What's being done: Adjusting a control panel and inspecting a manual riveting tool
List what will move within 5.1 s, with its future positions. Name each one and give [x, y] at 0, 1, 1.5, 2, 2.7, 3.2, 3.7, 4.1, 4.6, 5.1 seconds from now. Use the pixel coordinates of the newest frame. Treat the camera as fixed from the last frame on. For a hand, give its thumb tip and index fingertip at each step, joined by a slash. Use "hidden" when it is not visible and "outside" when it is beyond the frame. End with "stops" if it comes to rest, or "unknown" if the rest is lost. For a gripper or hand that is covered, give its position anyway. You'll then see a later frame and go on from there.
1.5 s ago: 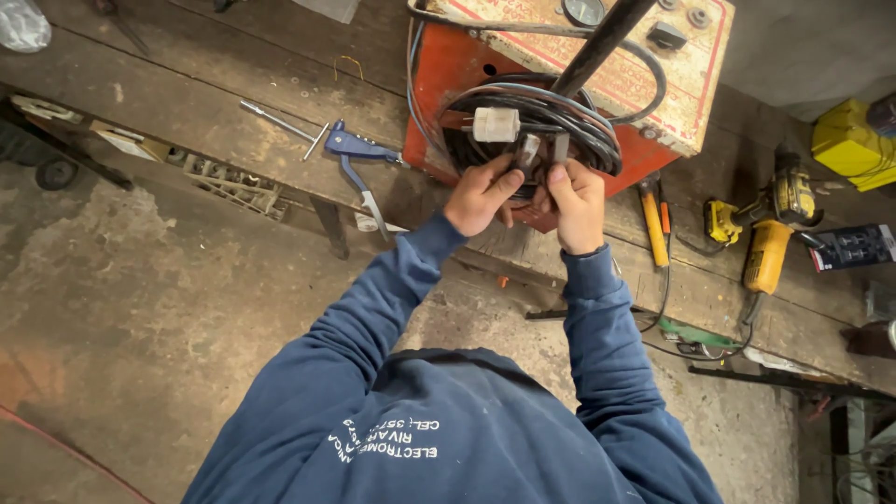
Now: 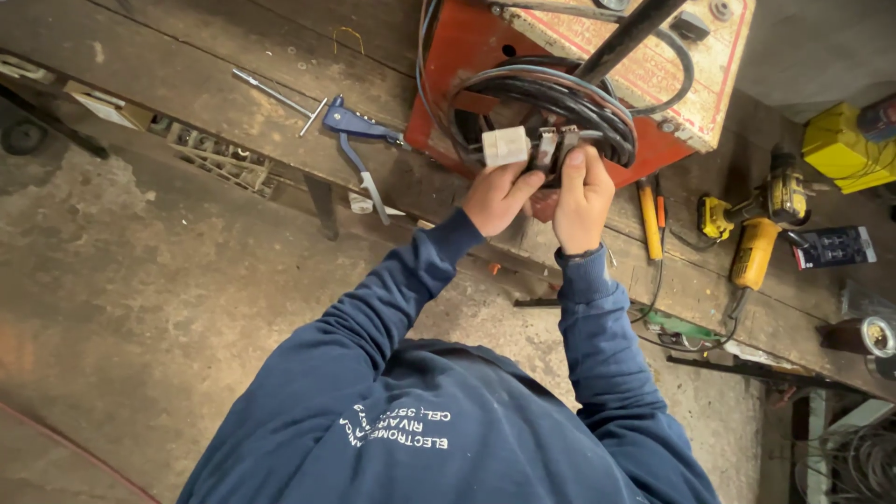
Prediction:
metal cable clamps with white plug: [543, 147] [523, 179] [523, 179] [532, 186] [533, 185] [552, 199] [531, 190] [541, 194] stops
left hand: [536, 177]/[537, 186] [464, 151]/[448, 129] [465, 123]/[467, 98] [489, 170]/[456, 118] [462, 121]/[467, 77] [460, 121]/[461, 87] [439, 144]/[434, 110] [330, 160]/[333, 151] [377, 203]/[365, 184] [360, 193]/[343, 202]
right hand: [579, 155]/[557, 173] [506, 273]/[508, 276] [551, 226]/[552, 222] [546, 190]/[550, 197] [517, 205]/[525, 190] [534, 188]/[541, 186] [523, 217]/[534, 212] [631, 273]/[633, 270] [491, 281]/[499, 268] [388, 270]/[392, 263]

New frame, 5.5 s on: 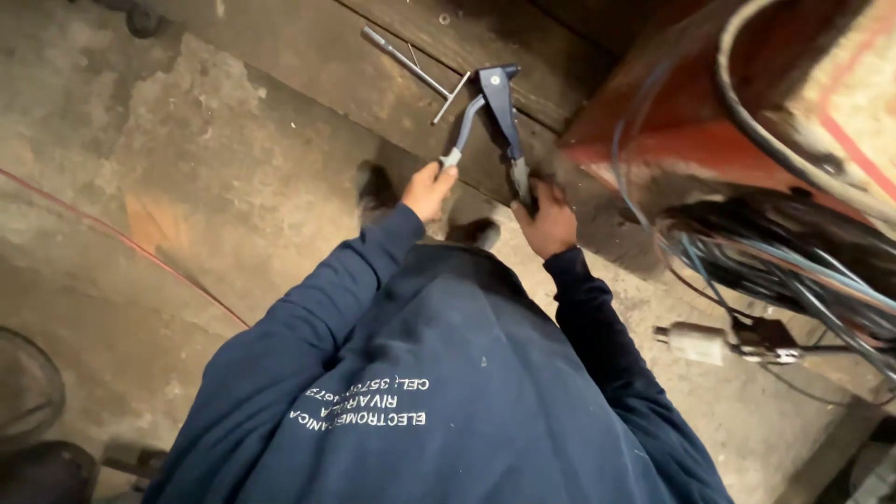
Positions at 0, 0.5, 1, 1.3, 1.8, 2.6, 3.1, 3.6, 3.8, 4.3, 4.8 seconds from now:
blue hand riveter with grey grips: [497, 119] [467, 42] [442, 146] [444, 305] outside outside outside outside outside outside outside
left hand: [449, 174]/[445, 180] [383, 112]/[401, 120] [374, 214]/[443, 208] [386, 350]/[420, 341] outside outside outside outside outside outside outside
right hand: [513, 207]/[534, 185] [488, 174]/[470, 162] [385, 248]/[409, 228] [367, 347]/[369, 329] outside outside outside outside [879, 501]/[853, 485] [893, 393]/outside outside

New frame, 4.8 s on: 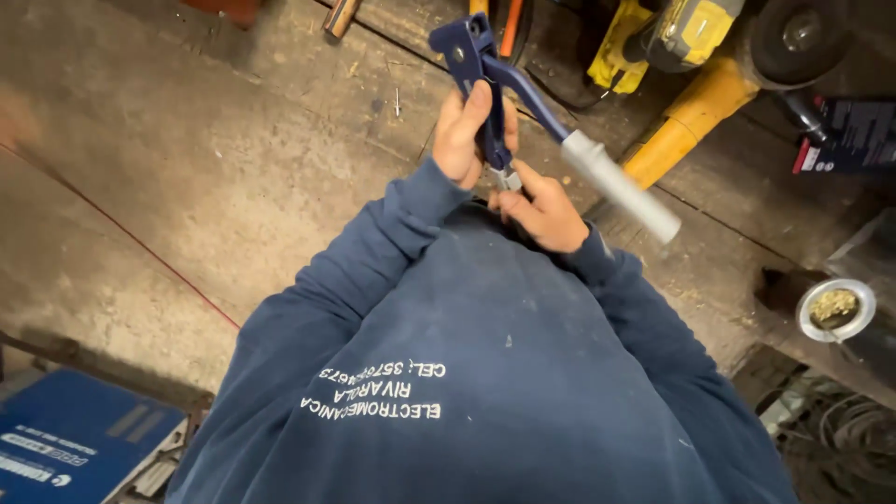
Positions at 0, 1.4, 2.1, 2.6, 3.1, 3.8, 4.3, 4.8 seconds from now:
blue hand riveter with grey grips: [490, 105] [500, 131] [404, 123] [520, 164] [530, 167] [529, 168] [517, 166] [499, 166]
small flat metal wrench: hidden [513, 225] [529, 235] [543, 243] [611, 208] [600, 199] [577, 194] [582, 167]
left hand: [482, 91]/[498, 78] [503, 106]/[528, 122] [385, 60]/[408, 82] [512, 182]/[530, 142] [540, 204]/[534, 169] [541, 209]/[526, 172] [539, 201]/[520, 170] [500, 216]/[493, 216]
right hand: [504, 202]/[493, 172] [508, 237]/[524, 238] [540, 262]/[561, 265] [554, 252]/[551, 245] [630, 212]/[644, 207] [584, 182]/[629, 179] [579, 190]/[599, 199] [555, 171]/[563, 140]

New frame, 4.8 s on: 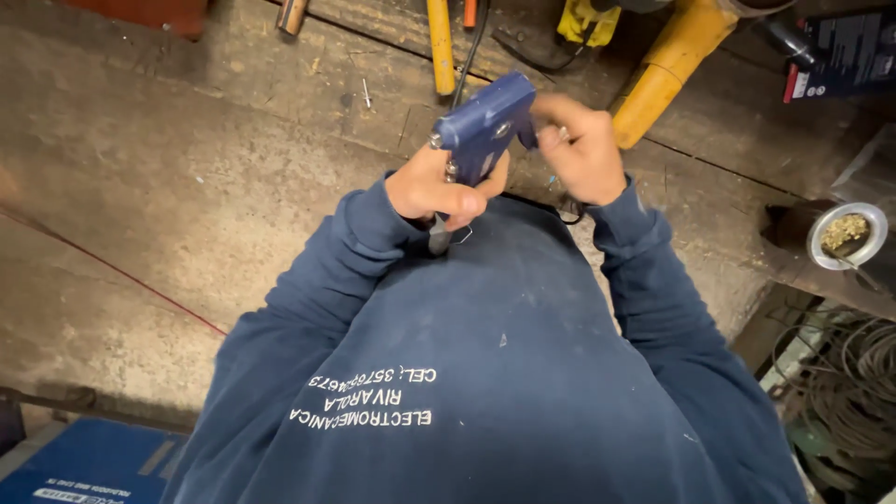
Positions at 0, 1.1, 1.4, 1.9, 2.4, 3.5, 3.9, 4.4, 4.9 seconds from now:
blue hand riveter with grey grips: [476, 143] [457, 116] [462, 124] [482, 122] [548, 113] [133, 272] [23, 316] outside outside
small flat metal wrench: [563, 133] [469, 199] [465, 212] [514, 187] [603, 119] hidden hidden hidden hidden
left hand: [484, 194]/[478, 196] [412, 152]/[458, 96] [420, 163]/[459, 99] [454, 161]/[477, 110] [512, 196]/[493, 108] [151, 285]/[113, 267] [44, 328]/[64, 275] outside outside
right hand: [536, 140]/[539, 108] [448, 188]/[501, 198] [449, 199]/[496, 204] [471, 201]/[523, 196] [543, 136]/[562, 157] [185, 309]/[202, 296] [11, 346]/[23, 305] outside outside

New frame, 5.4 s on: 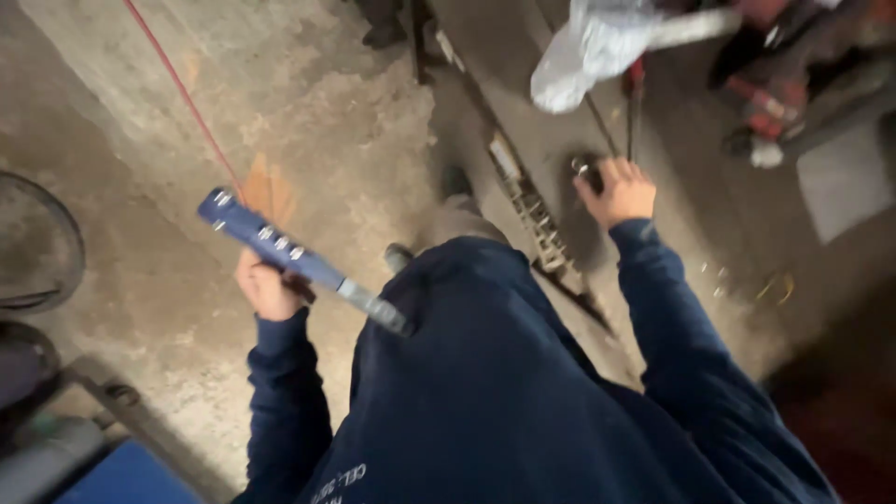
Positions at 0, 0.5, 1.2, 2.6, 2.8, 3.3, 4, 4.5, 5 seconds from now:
blue hand riveter with grey grips: [297, 259] [310, 273] [381, 368] [439, 408] [464, 422] [557, 455] [560, 448] [564, 435] [561, 435]
clear plastic bag of rivets: [588, 53] [575, 74] stops
metal blind rivet: hidden hidden hidden hidden [592, 318] [576, 348] [541, 400] [536, 414] [545, 385]
left hand: [248, 255]/[276, 260] [303, 240]/[306, 248] [361, 389]/[340, 338] [435, 405]/[394, 389] [458, 421]/[413, 404] [559, 446]/[502, 403] [553, 442]/[508, 388] [561, 427]/[508, 383] [551, 426]/[514, 385]
right hand: [584, 173]/[606, 165] [603, 47]/[603, 41] [564, 62]/[564, 49] [629, 318]/[614, 318] [624, 313]/[610, 315] [588, 333]/[573, 348] [541, 403]/[534, 391] [539, 418]/[530, 412] [550, 376]/[538, 376]

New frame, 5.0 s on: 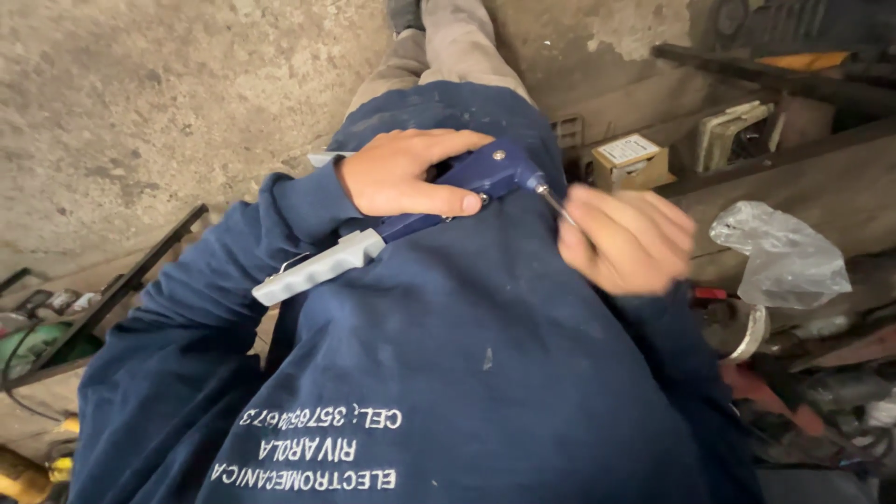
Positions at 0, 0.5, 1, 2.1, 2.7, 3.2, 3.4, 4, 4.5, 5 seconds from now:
blue hand riveter with grey grips: [427, 207] [427, 191] [448, 193] [450, 147] [432, 137] [389, 25] outside outside outside outside
small flat metal wrench: [640, 247] [640, 247] [640, 247] [636, 242] [499, 100] outside outside outside outside outside
left hand: [472, 204]/[493, 141] [464, 186]/[497, 141] [480, 200]/[523, 127] [475, 169]/[495, 32] [463, 146]/[455, 16] [430, 45]/outside outside outside outside outside
right hand: [582, 222]/[588, 205] [866, 329]/[874, 324] [753, 260]/[744, 266] [654, 233]/[659, 236] [512, 114]/[518, 94] outside outside outside outside outside

